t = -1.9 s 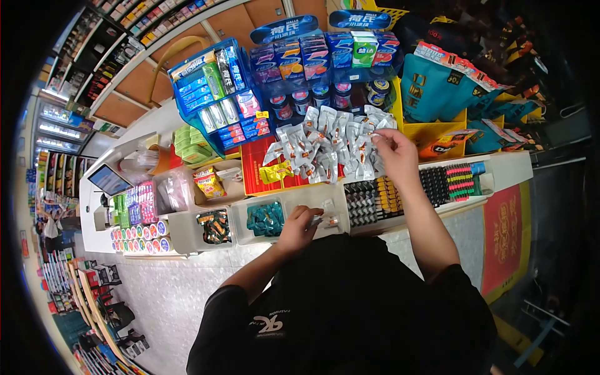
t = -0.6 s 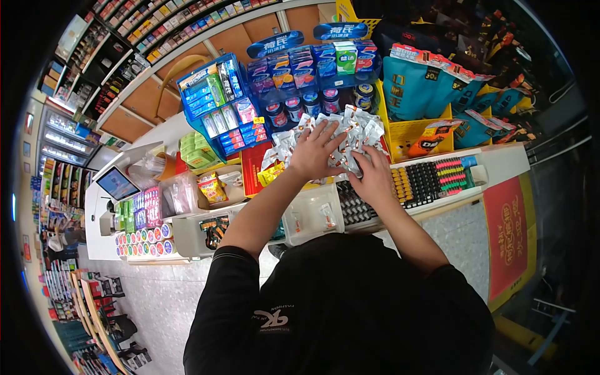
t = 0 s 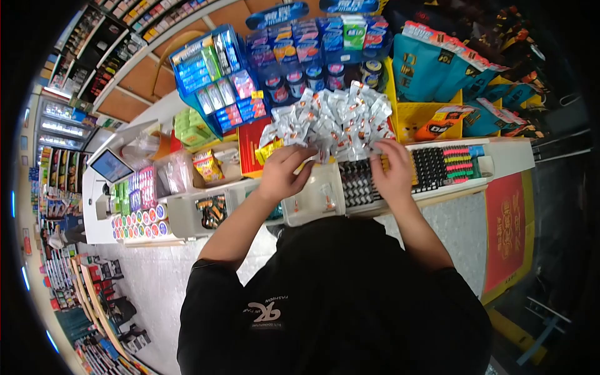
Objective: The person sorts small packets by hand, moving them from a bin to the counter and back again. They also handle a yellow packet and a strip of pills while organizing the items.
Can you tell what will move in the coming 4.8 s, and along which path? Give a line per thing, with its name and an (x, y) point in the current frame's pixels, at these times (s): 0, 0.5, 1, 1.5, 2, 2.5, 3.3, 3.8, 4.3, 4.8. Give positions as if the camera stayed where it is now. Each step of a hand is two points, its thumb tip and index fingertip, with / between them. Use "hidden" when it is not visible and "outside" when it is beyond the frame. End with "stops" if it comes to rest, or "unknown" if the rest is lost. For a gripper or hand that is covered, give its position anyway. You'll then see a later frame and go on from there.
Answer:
small white packet: (328, 198) (328, 198) (324, 191) (320, 197) (316, 203) (312, 210) (321, 197) hidden hidden hidden
left hand: (314, 168)/(316, 153) (313, 213)/(310, 207) (300, 208)/(300, 203) (298, 210)/(298, 210) (295, 214)/(295, 213) (292, 212)/(291, 207) (305, 232)/(304, 230) (309, 215)/(313, 206) (304, 192)/(309, 173) (313, 161)/(294, 125)
right hand: (375, 156)/(378, 145) (321, 227)/(317, 217) (314, 215)/(318, 208) (313, 209)/(319, 204) (315, 207)/(319, 204) (318, 214)/(317, 206) (315, 227)/(322, 226) (315, 239)/(321, 234) (342, 211)/(348, 192) (357, 152)/(379, 107)

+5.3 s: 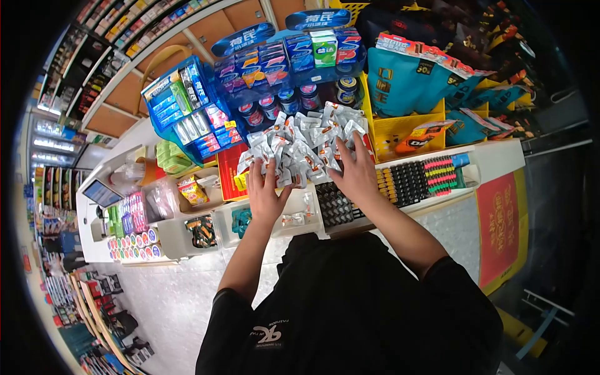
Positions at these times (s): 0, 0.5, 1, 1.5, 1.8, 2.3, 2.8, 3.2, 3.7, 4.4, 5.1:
pile of small white packets: (305, 145) (308, 142) (309, 141) stops
small white packet: hidden hidden (332, 168) (360, 173) (310, 233) (298, 243) (292, 246) (289, 242) (282, 240) hidden hidden
bunch of white packets: hidden hidden hidden hidden hidden hidden hidden (261, 164) (249, 172) (239, 212) (237, 217)
bunch of white packets: hidden hidden hidden hidden hidden hidden hidden hidden hidden (293, 233) (293, 220)
left hand: (288, 185)/(272, 159) (276, 183)/(275, 169) (272, 187)/(274, 176) (266, 187)/(272, 175) (263, 185)/(268, 172) (263, 183)/(264, 168) (260, 181)/(264, 175) (253, 181)/(256, 175) (235, 185)/(236, 179) (227, 222)/(227, 213) (225, 226)/(225, 219)
right hand: (333, 170)/(340, 139) (338, 166)/(338, 154) (343, 166)/(343, 160) (361, 181)/(366, 174) (316, 238)/(318, 231) (303, 246)/(305, 236) (297, 248)/(298, 239) (293, 248)/(295, 240) (288, 244)/(287, 234) (306, 239)/(308, 225) (302, 227)/(301, 214)

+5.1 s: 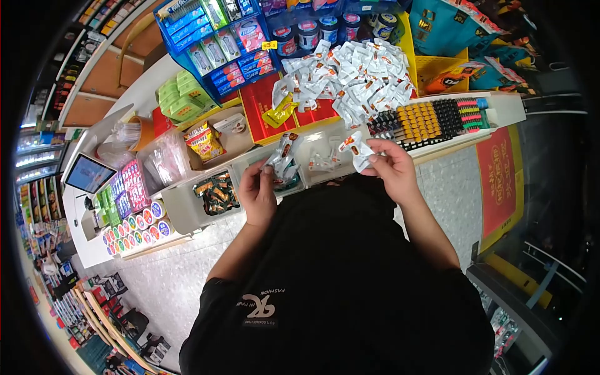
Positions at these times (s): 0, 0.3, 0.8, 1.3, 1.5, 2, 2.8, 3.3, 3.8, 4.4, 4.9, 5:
bunch of white packets: (283, 155) (283, 160) (271, 160) (276, 159) (298, 158) (318, 157) hidden hidden hidden hidden hidden hidden
bunch of white packets: hidden hidden hidden hidden hidden hidden (346, 108) (341, 123) (370, 114) (360, 153) (371, 153) (368, 155)
left hand: (268, 169)/(265, 161) (268, 174)/(266, 165) (262, 175)/(258, 169) (270, 173)/(263, 172) (288, 172)/(280, 167) (303, 165)/(291, 143) (313, 180)/(310, 166) (313, 182)/(310, 165) (344, 142)/(344, 124) (332, 161)/(332, 145) (340, 175)/(341, 163) (347, 181)/(349, 171)
right hand: (371, 157)/(366, 142) (382, 160)/(378, 146) (379, 165)/(385, 152) (375, 158)/(383, 138) (380, 157)/(389, 137) (385, 157)/(392, 140) (347, 131)/(348, 96) (360, 121)/(351, 108) (380, 119)/(376, 102) (367, 157)/(364, 144) (368, 159)/(366, 146) (362, 162)/(360, 148)

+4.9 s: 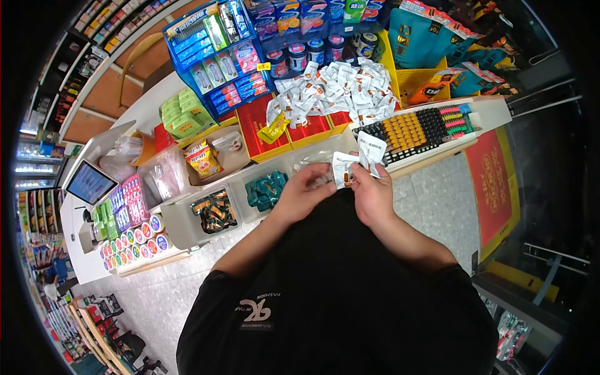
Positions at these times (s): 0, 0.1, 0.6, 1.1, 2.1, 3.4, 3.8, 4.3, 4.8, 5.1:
bunch of white packets: (358, 159) (355, 161) (371, 153) (321, 171) hidden hidden hidden hidden hidden hidden
small white packet: hidden hidden hidden hidden hidden (350, 104) (360, 114) (315, 161) hidden hidden
left hand: (331, 183)/(331, 172) (338, 188)/(339, 179) (328, 187)/(318, 200) (322, 189)/(314, 201) (323, 184)/(316, 196) (315, 183)/(308, 196) (315, 183)/(306, 196) (300, 170)/(294, 185) (303, 170)/(294, 186) (305, 172)/(296, 188)
right hand: (355, 164)/(353, 153) (350, 167)/(348, 155) (350, 169)/(343, 161) (327, 182)/(328, 172) (361, 116)/(363, 101) (361, 111)/(356, 97) (358, 121)/(356, 109) (323, 160)/(321, 142) (372, 118)/(380, 101) (382, 114)/(381, 106)

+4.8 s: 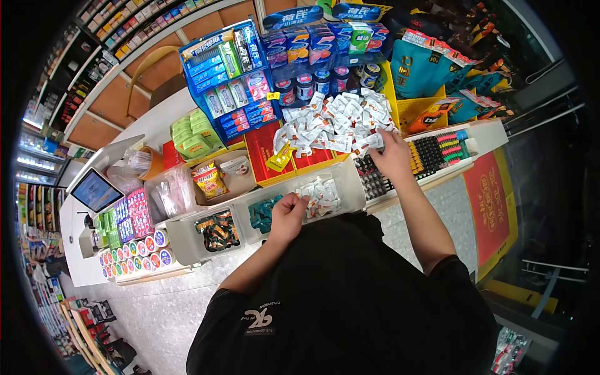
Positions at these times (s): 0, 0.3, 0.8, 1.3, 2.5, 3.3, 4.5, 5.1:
small white packet: hidden hidden (389, 135) (383, 136) (332, 175) hidden hidden hidden
left hand: (307, 198)/(299, 212) (309, 199)/(300, 214) (310, 200)/(302, 215) (309, 203)/(300, 218) (306, 206)/(298, 221) (309, 203)/(302, 217) (303, 202)/(296, 218) (295, 202)/(291, 217)
right hand: (373, 148)/(381, 132) (382, 144)/(382, 137) (367, 158)/(371, 143) (375, 142)/(389, 132) (386, 142)/(395, 132) (355, 172)/(355, 163) (362, 122)/(366, 117) (415, 88)/(416, 87)

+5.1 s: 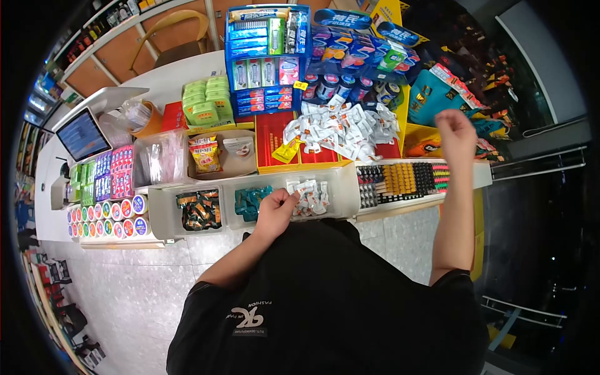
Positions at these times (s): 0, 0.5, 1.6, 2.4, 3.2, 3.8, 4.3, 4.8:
small white packet: hidden hidden hidden (349, 151) (348, 154) (310, 190) hidden hidden
small white packet: hidden hidden hidden hidden hidden (324, 155) (315, 151) (311, 189)
left hand: (297, 195)/(289, 209) (300, 196)/(292, 210) (294, 193)/(288, 207) (293, 202)/(286, 216) (298, 200)/(289, 215) (300, 195)/(292, 209) (300, 190)/(293, 205) (303, 190)/(300, 192)
right hand: (437, 117)/(437, 116) (371, 163)/(378, 154) (371, 137)/(376, 136) (365, 141)/(356, 127) (353, 161)/(355, 153) (334, 189)/(336, 182) (326, 156)/(330, 147) (331, 189)/(333, 178)

